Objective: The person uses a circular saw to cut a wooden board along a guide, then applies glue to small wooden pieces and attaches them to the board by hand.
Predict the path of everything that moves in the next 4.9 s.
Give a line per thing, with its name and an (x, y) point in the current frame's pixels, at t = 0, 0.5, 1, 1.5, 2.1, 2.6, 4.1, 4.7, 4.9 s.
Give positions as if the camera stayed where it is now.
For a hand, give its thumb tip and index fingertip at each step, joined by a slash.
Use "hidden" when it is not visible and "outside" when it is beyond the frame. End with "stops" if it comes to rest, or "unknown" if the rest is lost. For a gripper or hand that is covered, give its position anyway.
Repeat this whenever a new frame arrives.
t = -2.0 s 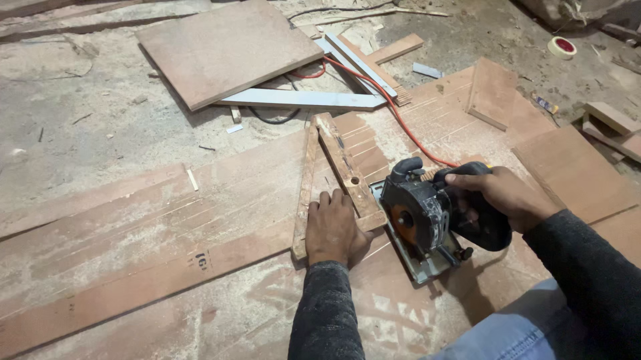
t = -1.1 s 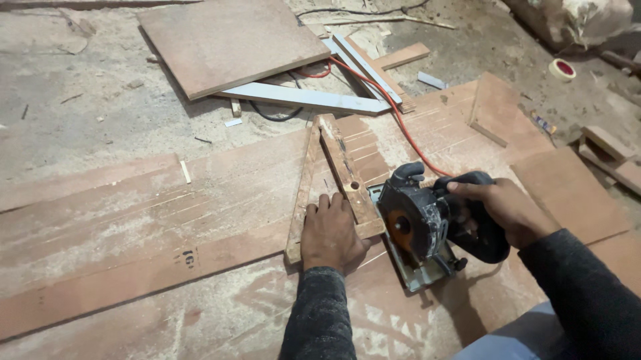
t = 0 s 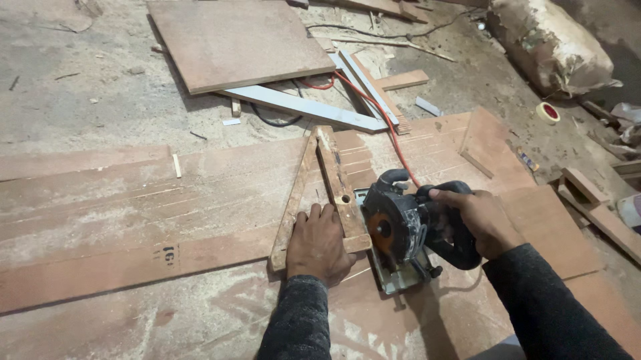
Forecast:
black circular saw with orange blade: (411, 229) (405, 218) (395, 197) (414, 189) (426, 258) (415, 255) (406, 244) (399, 226) (397, 217)
left hand: (356, 260)/(328, 228) (355, 260)/(330, 227) (354, 256)/(329, 228) (350, 257)/(338, 230) (342, 261)/(335, 233) (344, 260)/(337, 232) (349, 259)/(319, 228) (356, 264)/(325, 225) (357, 265)/(325, 229)
right hand: (433, 196)/(435, 207) (432, 184)/(434, 199) (419, 162)/(422, 175) (452, 159)/(447, 163) (460, 227)/(458, 242) (446, 222)/(444, 237) (434, 204)/(441, 234) (427, 183)/(434, 212) (423, 175)/(430, 200)

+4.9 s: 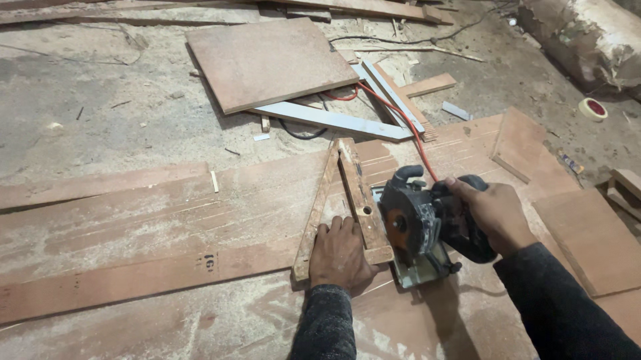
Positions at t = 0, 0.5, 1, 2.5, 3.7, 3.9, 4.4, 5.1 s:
black circular saw with orange blade: (425, 225) (422, 200) (472, 258) (445, 263) (427, 225) (422, 211) (466, 244) (467, 263)
left hand: (385, 273)/(352, 236) (379, 264)/(352, 231) (381, 270)/(371, 244) (366, 268)/(363, 233) (366, 268)/(366, 233) (365, 268)/(365, 231) (375, 260)/(374, 240) (372, 254)/(376, 234)
right hand: (452, 182)/(459, 208) (455, 165)/(458, 185) (511, 220)/(522, 249) (473, 225)/(477, 249) (456, 186)/(455, 197) (447, 172)/(449, 183) (502, 206)/(498, 221) (503, 229)/(501, 247)

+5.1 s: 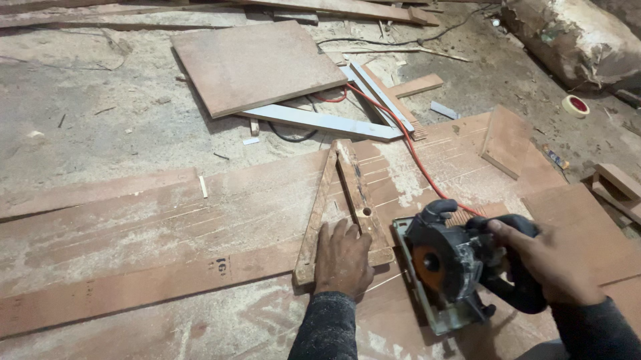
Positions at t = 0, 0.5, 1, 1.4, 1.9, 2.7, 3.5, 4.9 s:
black circular saw with orange blade: (459, 263) (443, 267) (438, 258) (435, 246) (426, 230) (454, 260) (443, 270) (426, 249)
left hand: (363, 258)/(367, 238) (360, 260)/(362, 246) (357, 261)/(360, 243) (364, 267)/(361, 244) (363, 269)/(361, 243) (357, 262)/(359, 243) (358, 269)/(357, 247) (356, 276)/(354, 241)
right hand: (493, 228)/(491, 246) (474, 231)/(485, 253) (467, 222)/(476, 239) (460, 207)/(462, 221) (453, 191)/(457, 202) (489, 223)/(479, 226) (472, 232)/(484, 253) (452, 210)/(454, 223)

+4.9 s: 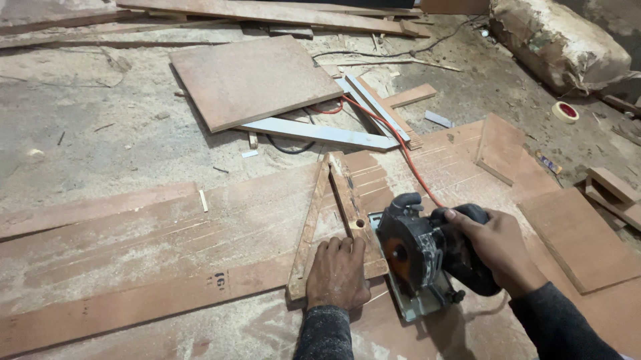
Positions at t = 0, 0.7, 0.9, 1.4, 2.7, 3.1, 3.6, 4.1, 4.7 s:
black circular saw with orange blade: (427, 254) (411, 208) (435, 227) (446, 273) (433, 257) (428, 245) (415, 216) (460, 268) (443, 270)
left hand: (359, 284)/(355, 249) (367, 282)/(359, 248) (370, 277)/(363, 252) (369, 278)/(364, 253) (366, 279)/(361, 249) (367, 284)/(361, 248) (364, 277)/(360, 248) (375, 276)/(367, 250) (370, 277)/(365, 251)
right hand: (450, 215)/(453, 228) (435, 171)/(438, 183) (473, 189)/(471, 204) (478, 234)/(475, 242) (458, 218)/(459, 231) (452, 205)/(453, 215) (440, 177)/(442, 186) (489, 227)/(494, 245) (470, 231)/(478, 243)

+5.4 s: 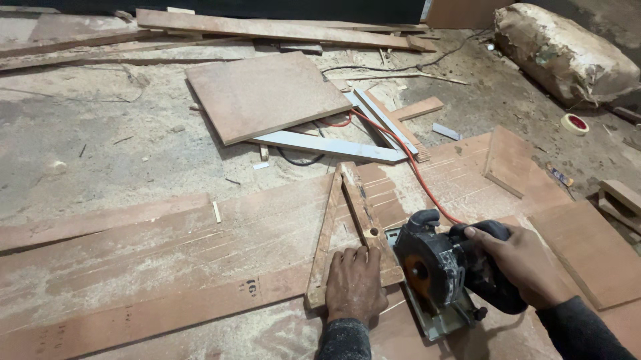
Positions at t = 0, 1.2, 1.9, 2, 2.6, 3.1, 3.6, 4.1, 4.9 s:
black circular saw with orange blade: (446, 271) (456, 244) (457, 283) (456, 280) (452, 275) (445, 262) (427, 231) (471, 273) (455, 280)
left hand: (379, 292)/(371, 257) (378, 280)/(373, 258) (374, 279)/(375, 261) (380, 288)/(371, 257) (385, 290)/(376, 251) stops
right hand: (471, 231)/(470, 242) (492, 208)/(486, 217) (484, 245)/(486, 255) (482, 243)/(483, 252) (479, 236)/(482, 249) (469, 223)/(469, 233) (450, 192)/(451, 202) (500, 231)/(502, 247) (481, 240)/(484, 250)

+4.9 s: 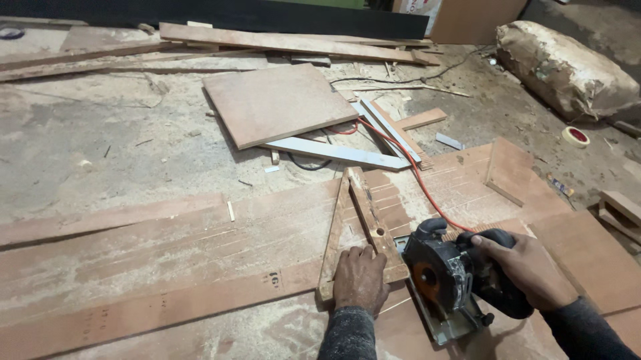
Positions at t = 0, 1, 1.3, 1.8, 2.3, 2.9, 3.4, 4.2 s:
black circular saw with orange blade: (454, 277) (444, 262) (438, 250) (427, 221) (459, 281) (454, 283) (445, 272) (429, 241)
left hand: (386, 287)/(378, 264) (382, 283)/(376, 253) (383, 284)/(375, 253) (383, 283)/(376, 263) (375, 279)/(373, 267) (378, 288)/(373, 256) stops
right hand: (477, 239)/(481, 249) (465, 221)/(465, 231) (458, 211)/(459, 220) (448, 187)/(450, 196) (483, 242)/(489, 256) (476, 243)/(484, 260) (468, 232)/(470, 245) (448, 203)/(450, 214)

